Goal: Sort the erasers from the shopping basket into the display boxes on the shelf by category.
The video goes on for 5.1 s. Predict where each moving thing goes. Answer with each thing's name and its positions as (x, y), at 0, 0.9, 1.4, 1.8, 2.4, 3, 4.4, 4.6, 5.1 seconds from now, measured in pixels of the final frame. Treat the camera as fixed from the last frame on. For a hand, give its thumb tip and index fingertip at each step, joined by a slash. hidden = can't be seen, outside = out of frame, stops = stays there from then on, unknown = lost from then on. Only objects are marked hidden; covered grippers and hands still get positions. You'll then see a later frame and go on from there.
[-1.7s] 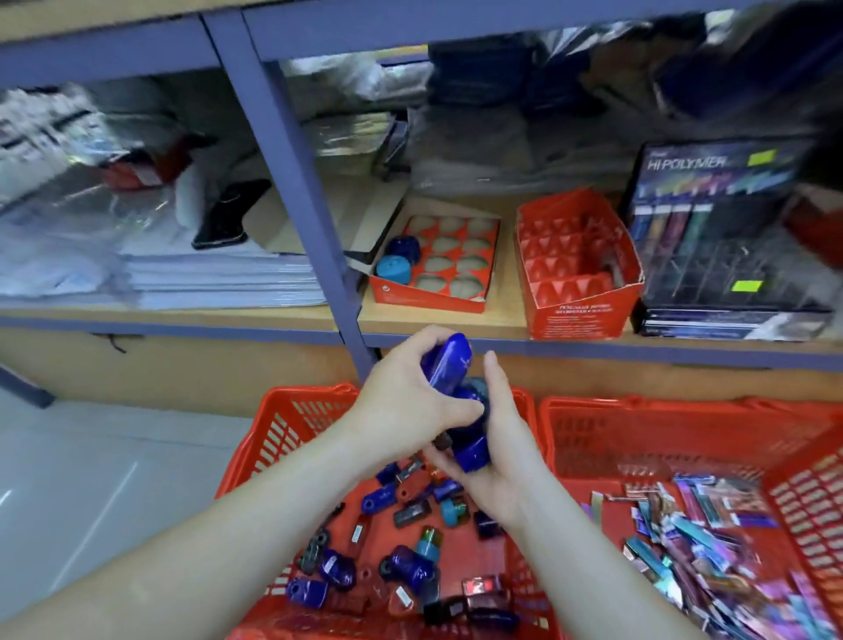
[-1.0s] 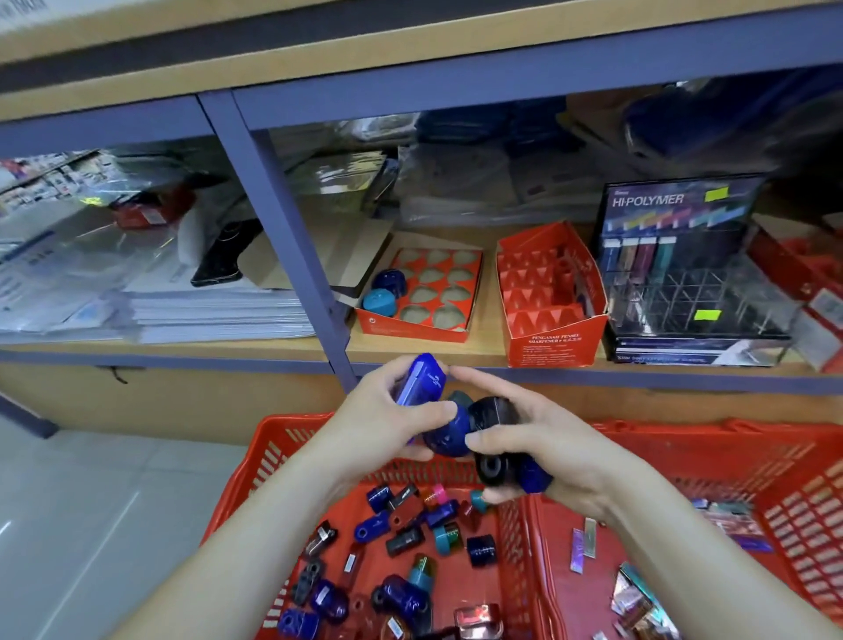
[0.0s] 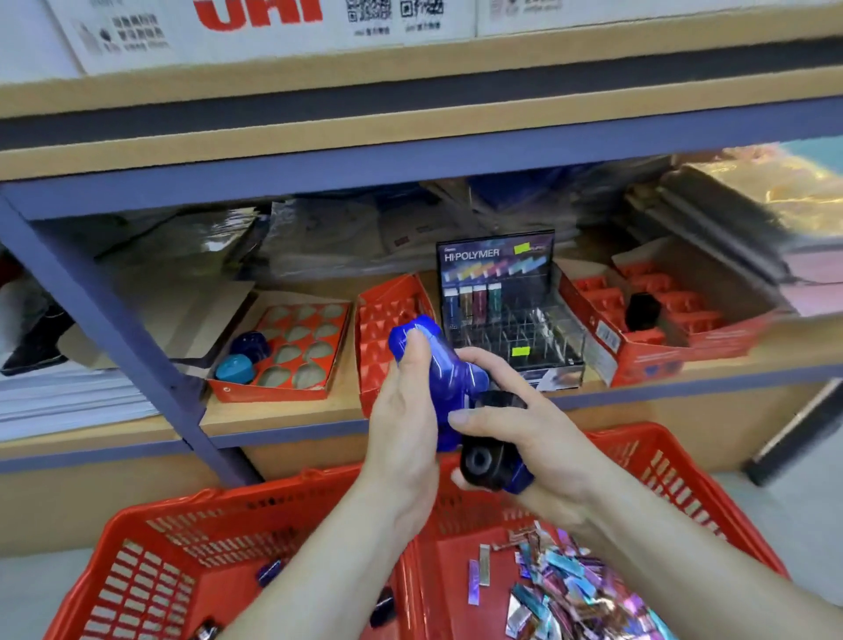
flat blue sleeve eraser: (411, 338) (466, 368) (465, 357) (466, 353) (440, 360) (430, 359) (435, 375) (437, 374) (467, 336)
oval dark blue eraser: (445, 376) (360, 319) (394, 298) (404, 308) stops
round dark blue sharpener: (472, 384) (500, 343) (496, 334) (497, 330) (480, 337) (468, 340) (282, 344) stops
black sleeve eraser: (491, 446) (515, 399) (509, 387) (512, 385) (499, 386) (501, 387) (469, 413) (469, 413) (469, 391)
blue sleeve eraser: (520, 478) (536, 427) (527, 412) (530, 410) (520, 412) (527, 412) (493, 435) (494, 434) (491, 421)
left hand: (422, 332)/(455, 345) (361, 316)/(364, 294) (402, 313)/(401, 291) (403, 294)/(410, 293) (448, 343)/(442, 336) (482, 382)/(477, 318) (277, 355)/(287, 320) (273, 355)/(285, 321) (491, 410)/(456, 389)
right hand: (443, 428)/(438, 359) (484, 384)/(486, 321) (479, 373)/(483, 314) (481, 370)/(486, 309) (470, 359)/(470, 319) (474, 345)/(465, 336) (429, 387)/(430, 389) (432, 383)/(431, 387) (455, 346)/(450, 351)

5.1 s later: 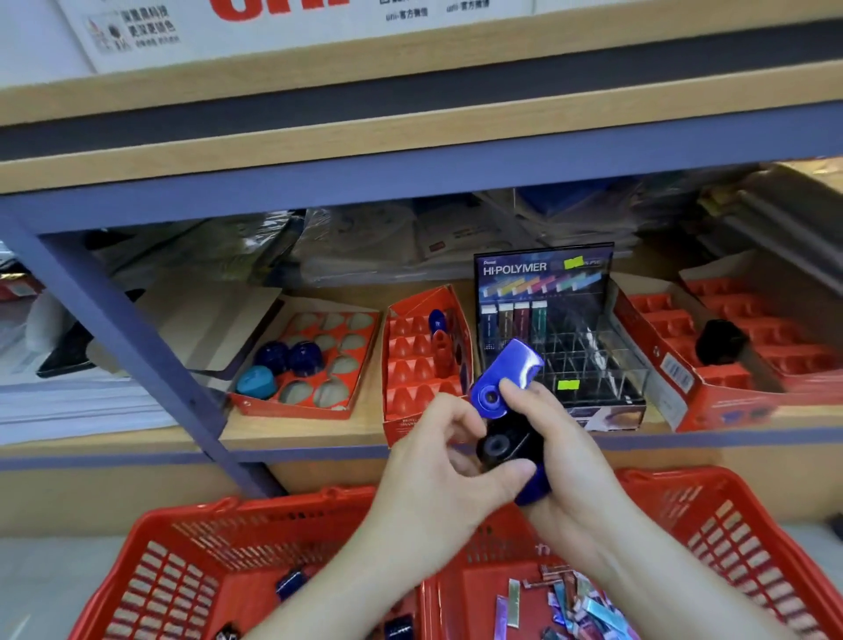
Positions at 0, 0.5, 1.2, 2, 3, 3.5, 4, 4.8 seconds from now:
flat blue sleeve eraser: (507, 376) (537, 388) (746, 395) outside (840, 320) outside stops
black sleeve eraser: (507, 445) (480, 466) (660, 346) (710, 337) hidden hidden (704, 344) (704, 344)
blue sleeve eraser: (533, 486) (561, 460) (836, 466) outside outside outside outside (838, 336)
left hand: (534, 471)/(491, 440) (495, 482)/(502, 424) (687, 372)/(687, 323) (729, 353)/(703, 345) outside outside outside (842, 340)/(830, 315)
right hand: (493, 389)/(486, 392) (519, 402)/(513, 397) (727, 391)/(733, 397) outside outside outside outside (812, 421)/(807, 354)

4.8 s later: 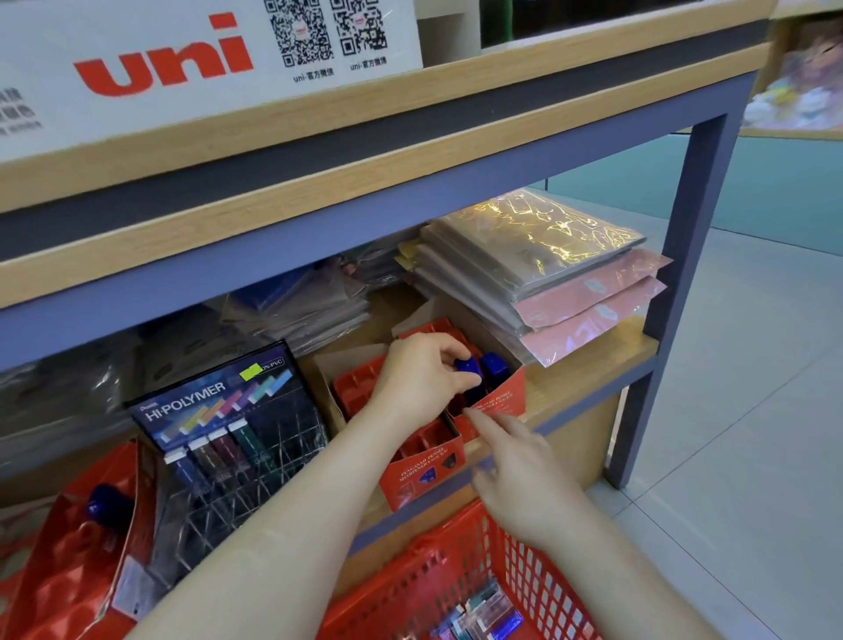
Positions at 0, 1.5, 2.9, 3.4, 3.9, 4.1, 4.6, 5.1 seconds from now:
black sleeve eraser: hidden hidden outside outside outside (294, 610) (294, 548) (297, 491)
red sleeve eraser: hidden hidden outside outside outside outside (397, 588) (354, 510)
red sleeve eraser with barcode: hidden hidden hidden hidden outside (384, 623) (356, 527) (372, 568)
teal-capped round sharpener: hidden outside outside outside outside (392, 540) (412, 516) (384, 513)
left hand: (477, 373)/(468, 352) outside outside unknown
right hand: (476, 458)/(462, 394) outside outside outside outside (337, 562)/(354, 520) (376, 470)/(376, 487) (342, 502)/(338, 504)

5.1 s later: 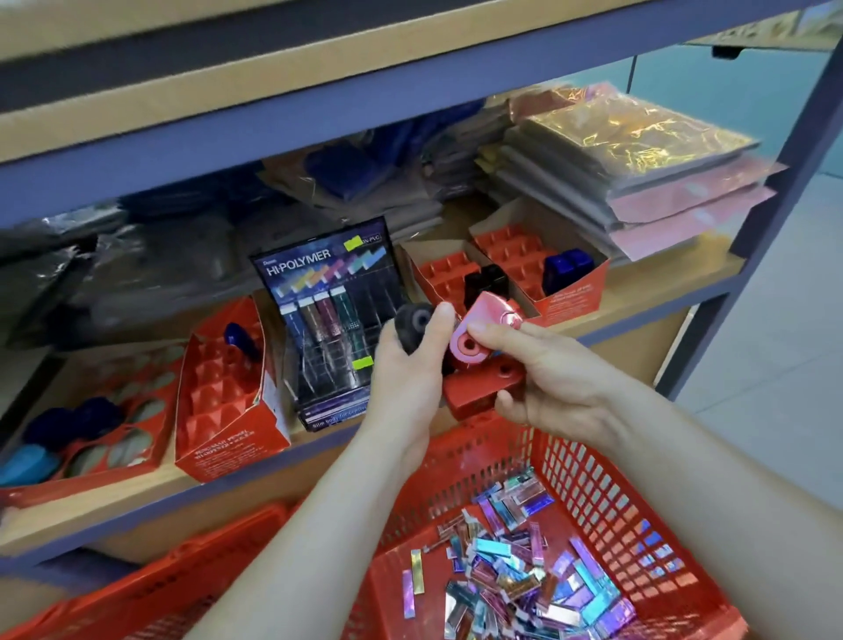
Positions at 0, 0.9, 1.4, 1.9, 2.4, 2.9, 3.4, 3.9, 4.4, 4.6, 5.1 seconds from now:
black sleeve eraser: (415, 326) (295, 306) (439, 222) (509, 285) (489, 265) (509, 277) (503, 249) (594, 270) (572, 275) (554, 276) (506, 247)
red sleeve eraser: (482, 326) (367, 308) (482, 250) (503, 271) (522, 290) stops
red sleeve eraser with barcode: (482, 383) (481, 310) (556, 306) (591, 297) (576, 292) (539, 285) (551, 248) (492, 262) (497, 304) stops
teal-capped round sharpener: (493, 345) (451, 336) (579, 336) (610, 337) (592, 332) (577, 302) (541, 333) (613, 329) (595, 333) (584, 332) (562, 323)
left hand: (451, 302)/(449, 317) (349, 306)/(325, 273) (477, 237)/(463, 206) (533, 307)/(526, 278) (491, 248)/(510, 233) (567, 287)/(547, 281) (540, 228)/(544, 211) (504, 265)/(505, 235) (512, 289)/(507, 302) (534, 288)/(534, 257) (499, 265)/(499, 224)
right hand: (462, 329)/(454, 335) (456, 301)/(433, 311) (539, 289)/(533, 315) (578, 272)/(570, 296) (558, 272)/(553, 283) (511, 315)/(533, 318) (500, 290)/(497, 301) (582, 280)/(580, 292) (562, 289)/(558, 294) (545, 283)/(535, 300) (529, 280)/(505, 294)

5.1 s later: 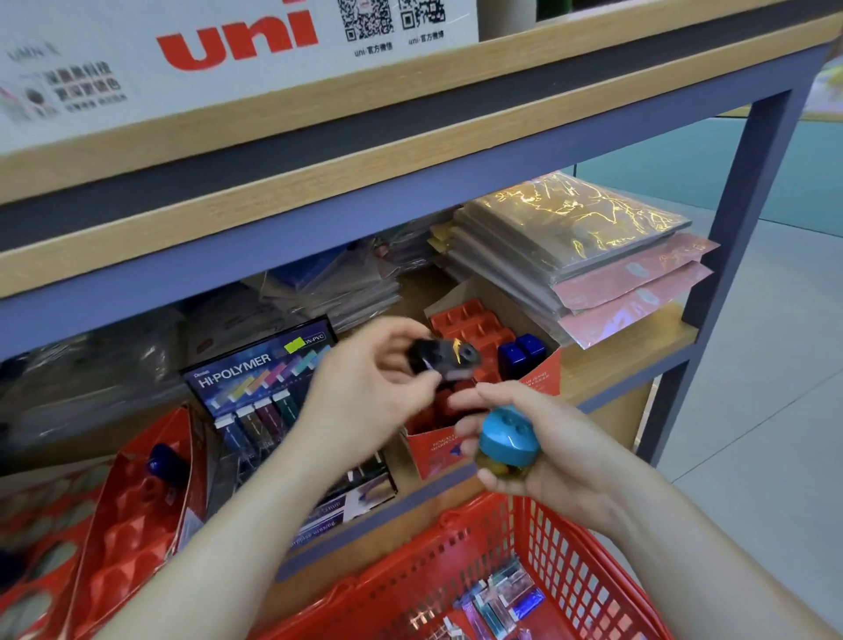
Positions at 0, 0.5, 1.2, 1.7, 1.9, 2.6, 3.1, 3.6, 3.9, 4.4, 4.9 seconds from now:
black sleeve eraser: (443, 358) (393, 385) hidden hidden hidden hidden hidden hidden hidden hidden hidden
teal-capped round sharpener: (507, 442) (509, 399) (406, 417) outside outside outside outside stops
left hand: (437, 377)/(433, 334) (405, 391)/(403, 357) (418, 424)/(419, 389) outside outside outside outside outside outside outside outside
right hand: (467, 397)/(446, 409) (502, 361)/(490, 376) (422, 402)/(399, 393) (175, 597)/(147, 616) outside outside/(33, 607) outside outside outside outside outside

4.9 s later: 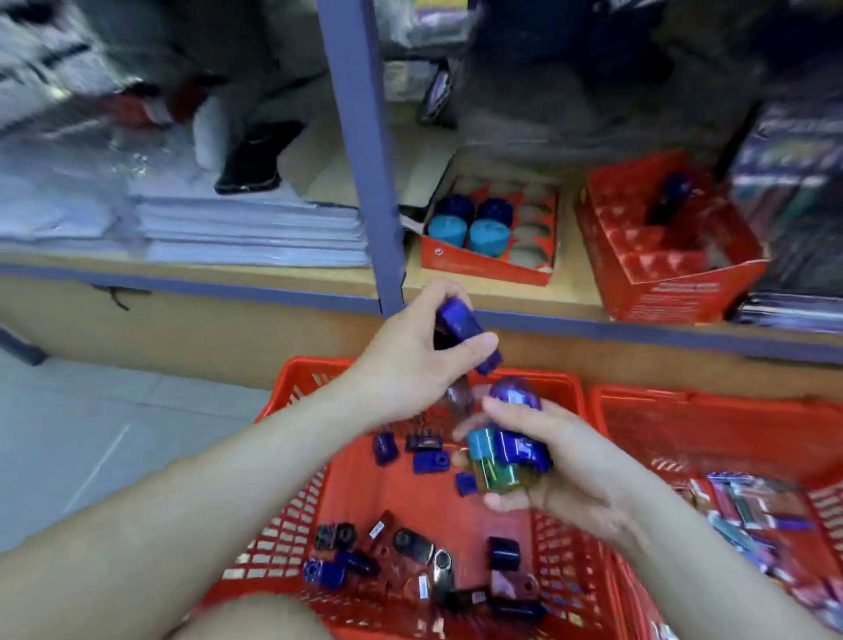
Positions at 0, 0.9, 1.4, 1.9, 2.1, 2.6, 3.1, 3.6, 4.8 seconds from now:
blue sleeve eraser: (468, 333) hidden hidden hidden outside outside outside outside outside
clear eraser case with black cap: (457, 392) hidden hidden hidden outside outside outside outside outside
oval blue-purple eraser case: (519, 425) hidden hidden hidden outside outside outside outside outside
teal-capped green sharpener: (493, 459) hidden hidden hidden hidden hidden hidden outside outside

